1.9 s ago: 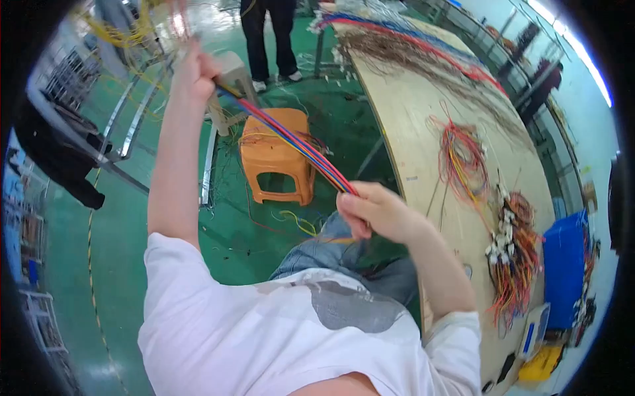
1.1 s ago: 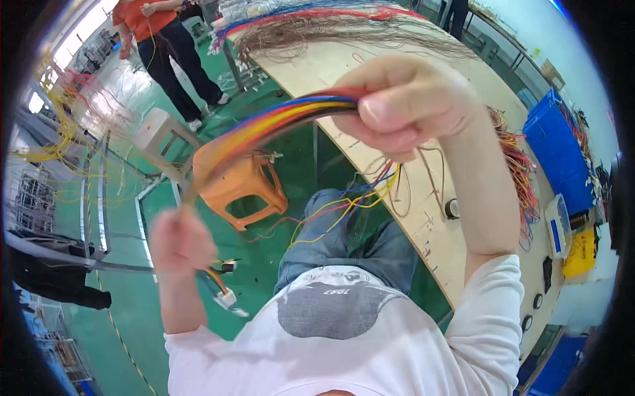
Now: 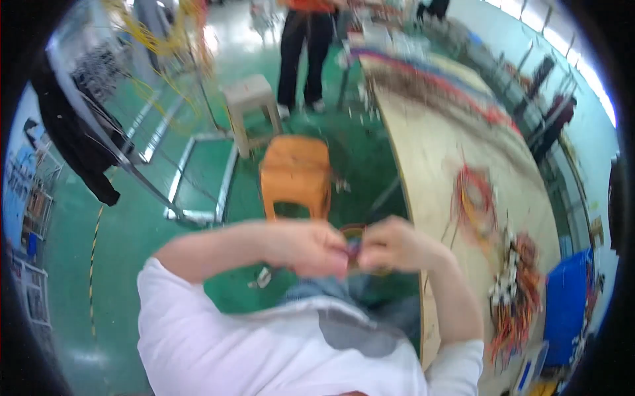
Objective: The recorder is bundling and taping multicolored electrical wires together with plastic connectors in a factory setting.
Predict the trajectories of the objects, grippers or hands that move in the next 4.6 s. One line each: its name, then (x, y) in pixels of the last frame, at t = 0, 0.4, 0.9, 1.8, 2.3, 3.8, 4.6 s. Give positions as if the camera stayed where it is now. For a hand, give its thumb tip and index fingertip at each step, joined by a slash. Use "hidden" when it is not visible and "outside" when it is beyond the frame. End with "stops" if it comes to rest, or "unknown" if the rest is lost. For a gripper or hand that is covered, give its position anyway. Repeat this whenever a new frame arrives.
long multicolored wire harness: (352, 251) (314, 189) (344, 193) (236, 174) (311, 231) (352, 210) (371, 203)
left hand: (349, 268)/(335, 278) (220, 159)/(223, 173) (355, 179)/(351, 194) (236, 151)/(245, 160) (295, 220)/(295, 237) (344, 191)/(344, 193) (355, 210)/(354, 199)
right hand: (358, 266)/(368, 257) (435, 241)/(435, 254) (346, 209)/(353, 209) (409, 243)/(409, 249) (423, 224)/(432, 238) (407, 214)/(399, 220) (351, 261)/(355, 255)

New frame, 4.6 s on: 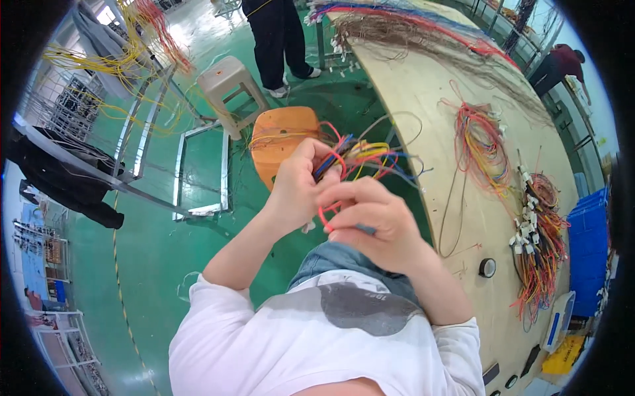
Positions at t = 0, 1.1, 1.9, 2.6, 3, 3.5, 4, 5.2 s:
long multicolored wire harness: (355, 158) (354, 164) (397, 220) (308, 142) (520, 76) (478, 134) stops
multicolored wire bundle with white connectors: (283, 136) (283, 136) (283, 136) (283, 136) (283, 136) (283, 136) (283, 136) (385, 228)
left hand: (336, 171)/(331, 159) (363, 196)/(354, 178) (381, 185)/(391, 204) (316, 128)/(314, 136) (552, 126)/(540, 110) (510, 201)/(524, 183) (313, 147)/(314, 138) (380, 251)/(381, 257)
right hand: (335, 235)/(337, 228) (379, 184)/(390, 177) (453, 116)/(446, 131) (536, 311)/(508, 269) unknown

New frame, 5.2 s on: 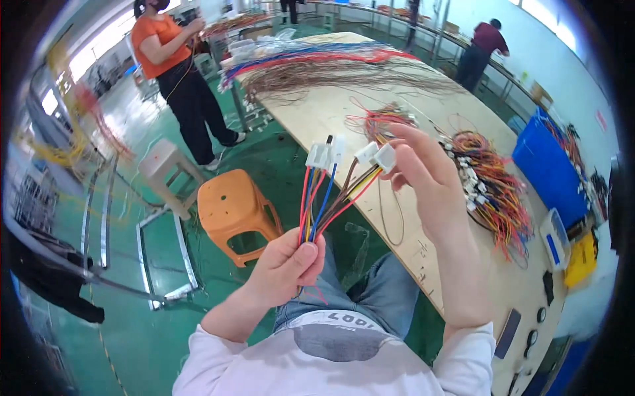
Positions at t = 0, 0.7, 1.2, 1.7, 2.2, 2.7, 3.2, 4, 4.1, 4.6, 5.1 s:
multicolored wire bundle with white connectors: (310, 226) (318, 222) (304, 232) (353, 290) (359, 248) (358, 240) (359, 245) (360, 248) (361, 248) (364, 247) (405, 260)
black electrical tape roll: (448, 236) (448, 236) (448, 236) (448, 236) (448, 236) (429, 253) (429, 262) (422, 269) (423, 270) (423, 269) (428, 264)
left hand: (313, 245)/(321, 253) (320, 239)/(328, 247) (301, 228)/(308, 233) (336, 277)/(336, 275) (414, 253)/(418, 247) (416, 260)/(416, 249) (413, 260)/(413, 254) (412, 248)/(410, 247) (412, 247)/(410, 246) (417, 248)/(412, 246) (418, 243)/(414, 246)
right hand: (403, 151)/(392, 133) (387, 163)/(387, 135) (360, 235)/(361, 228) (424, 249)/(429, 238) (434, 259)/(439, 239) (426, 272)/(432, 266) (428, 275)/(430, 265) (419, 263)/(417, 269) (419, 263)/(417, 269) (423, 260)/(421, 266) (428, 262)/(426, 263)

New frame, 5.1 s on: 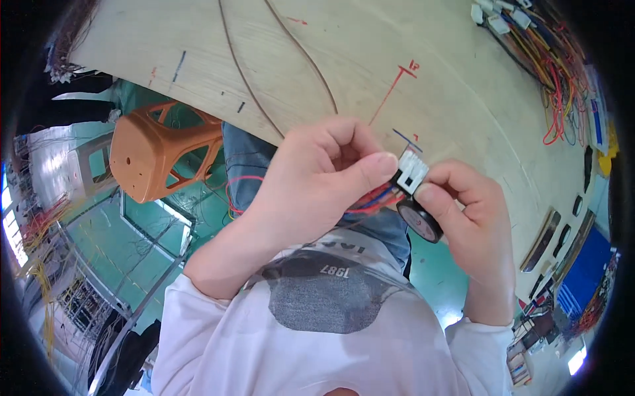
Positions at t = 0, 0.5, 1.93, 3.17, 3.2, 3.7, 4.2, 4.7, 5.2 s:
multicolored wire bundle with white connectors: (367, 203) (340, 231) (329, 238) (219, 228) (220, 229) (262, 226) (343, 228) (231, 221) (237, 218)
black electrical tape roll: (421, 220) (402, 235) (362, 171) (347, 327) (350, 327) (356, 253) (357, 181) (337, 331) (367, 172)
left hand: (391, 159)/(383, 164) (390, 184)/(374, 193) (381, 226)/(399, 152) (363, 292)/(351, 279) (361, 290)/(355, 282) (379, 315)/(392, 270) (383, 230)/(375, 149) (346, 358)/(374, 278) (366, 217)/(340, 153)
right hand: (424, 194)/(420, 185) (406, 210)/(407, 203) (402, 225)/(414, 217) (382, 222)/(371, 200) (382, 223)/(371, 199) (399, 213)/(391, 196) (404, 232)/(404, 215) (416, 223)/(411, 209) (415, 219)/(411, 211)

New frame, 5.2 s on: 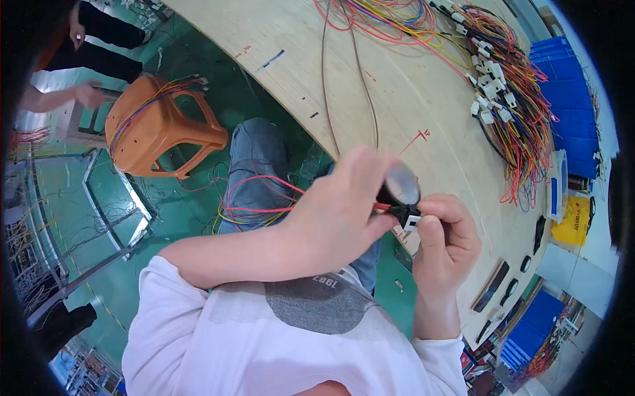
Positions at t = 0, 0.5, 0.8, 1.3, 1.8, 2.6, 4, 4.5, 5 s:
multicolored wire bundle with white connectors: (278, 198) (248, 204) (272, 205) (344, 234) (371, 230) (261, 223) (397, 264) (409, 255) (317, 277)
black electrical tape roll: (399, 184) (354, 199) (391, 204) (361, 276) (413, 210) hidden (319, 214) (379, 284) (270, 236)
left hand: (385, 220)/(388, 167) (382, 263)/(377, 172) (387, 236)/(382, 179) (348, 272)/(372, 229) (378, 228)/(400, 184) (406, 227)/(398, 219) (345, 227)/(358, 221) (390, 276)/(378, 248) (265, 260)/(320, 226)
right hand: (423, 220)/(426, 211) (399, 238)/(424, 219) (394, 229)/(412, 216) (404, 226)/(407, 223) (449, 231)/(449, 236) (466, 217)/(456, 207) (479, 288)/(457, 263) (425, 250)/(410, 229) (406, 279)/(423, 274)

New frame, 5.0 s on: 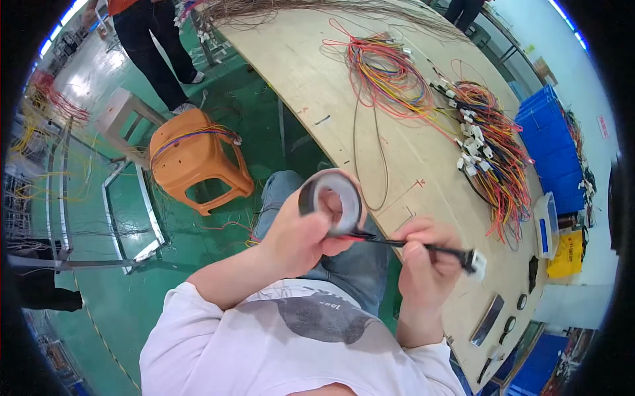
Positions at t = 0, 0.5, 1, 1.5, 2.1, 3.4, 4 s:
multicolored wire bundle with white connectors: (352, 238) (382, 231) (378, 255) (393, 240) (381, 239) (369, 241) (357, 232)
black electrical tape roll: (330, 203) (365, 208) (333, 271) (353, 237) (370, 206) (335, 209) (341, 197)
left hand: (330, 209)/(356, 205) (368, 244)/(376, 215) (331, 295)/(360, 249) (390, 247)/(384, 240) (370, 219)/(386, 207) (353, 228)/(367, 212) (350, 211)/(360, 195)
right hand: (407, 247)/(417, 241) (405, 237)/(413, 233) (429, 244)/(435, 238) (404, 235)/(402, 230) (420, 235)/(410, 237) (430, 239)/(429, 238) (434, 239)/(431, 242)

